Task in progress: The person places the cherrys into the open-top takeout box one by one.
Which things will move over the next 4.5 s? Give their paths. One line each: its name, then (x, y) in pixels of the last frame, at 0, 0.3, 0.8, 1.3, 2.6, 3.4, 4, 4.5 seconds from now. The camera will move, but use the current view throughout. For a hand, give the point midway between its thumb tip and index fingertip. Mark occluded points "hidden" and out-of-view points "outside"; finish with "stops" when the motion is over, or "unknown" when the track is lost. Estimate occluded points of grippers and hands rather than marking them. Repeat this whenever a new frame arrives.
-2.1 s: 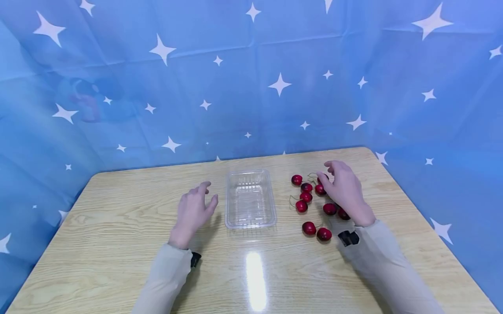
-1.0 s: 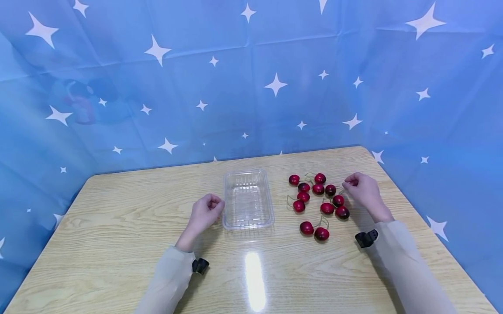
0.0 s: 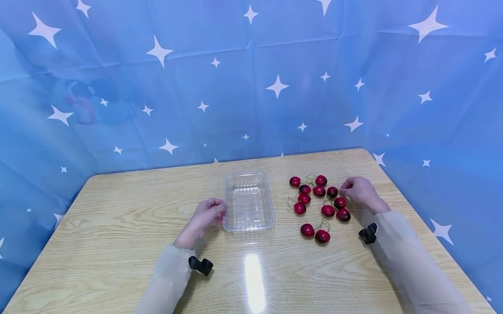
pair of red cherries: (336, 197) (336, 198) (331, 194) (331, 193) (321, 189) (308, 187) (292, 182) (275, 182)
right hand: (348, 192) (348, 192) (352, 190) (354, 188) (345, 181) (330, 178) (314, 173) (295, 172)

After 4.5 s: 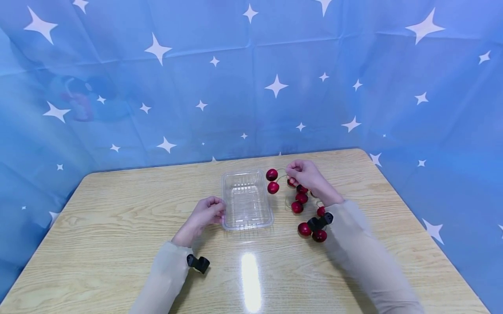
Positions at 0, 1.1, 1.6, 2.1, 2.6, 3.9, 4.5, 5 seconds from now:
pair of red cherries: (273, 181) (238, 191) (236, 194) stops
right hand: (293, 171) (256, 180) (253, 184) (251, 187) (252, 186) (274, 175) (284, 179) (291, 186)

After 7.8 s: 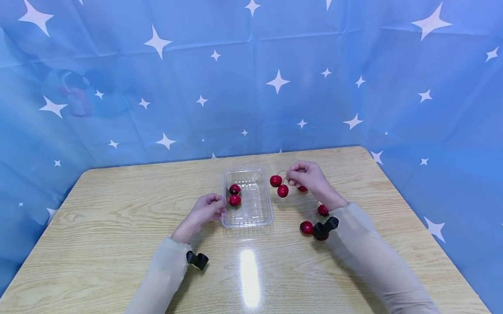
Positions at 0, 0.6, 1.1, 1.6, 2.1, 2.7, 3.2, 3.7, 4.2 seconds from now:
pair of red cherries: (279, 186) (269, 182) (259, 182) (251, 183) (252, 183) (251, 191) stops
right hand: (294, 173) (284, 170) (275, 171) (268, 174) (265, 177) (262, 179) (262, 179) (273, 173) (291, 170)

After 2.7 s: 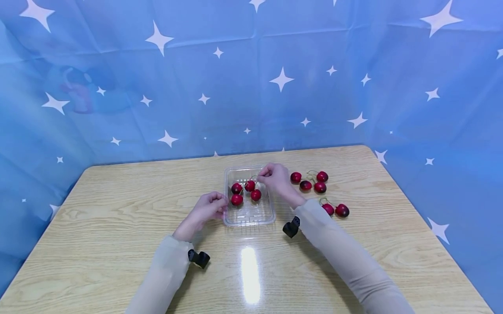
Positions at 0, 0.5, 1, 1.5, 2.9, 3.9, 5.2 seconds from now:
right hand: (265, 178) (265, 178) (276, 172) (294, 169) (324, 183) (329, 195) (337, 196)

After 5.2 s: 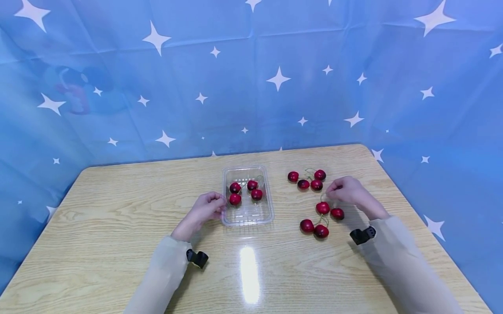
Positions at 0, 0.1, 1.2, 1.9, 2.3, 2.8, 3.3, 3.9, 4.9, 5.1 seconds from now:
pair of red cherries: (330, 211) (329, 209) (316, 194) (302, 189) (295, 186) (281, 184) (264, 187) (244, 199) (238, 210) (238, 211)
right hand: (334, 195) (335, 194) (328, 181) (316, 176) (309, 173) (294, 171) (276, 173) (256, 186) (246, 198) (246, 198)

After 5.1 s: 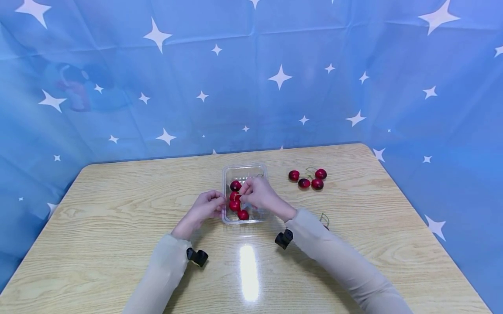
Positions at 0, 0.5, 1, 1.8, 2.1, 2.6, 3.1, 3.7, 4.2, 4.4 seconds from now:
right hand: (247, 197) (250, 193) (264, 186) (283, 184) (291, 185) (304, 187) (318, 190) (325, 203) (328, 212) (327, 217)

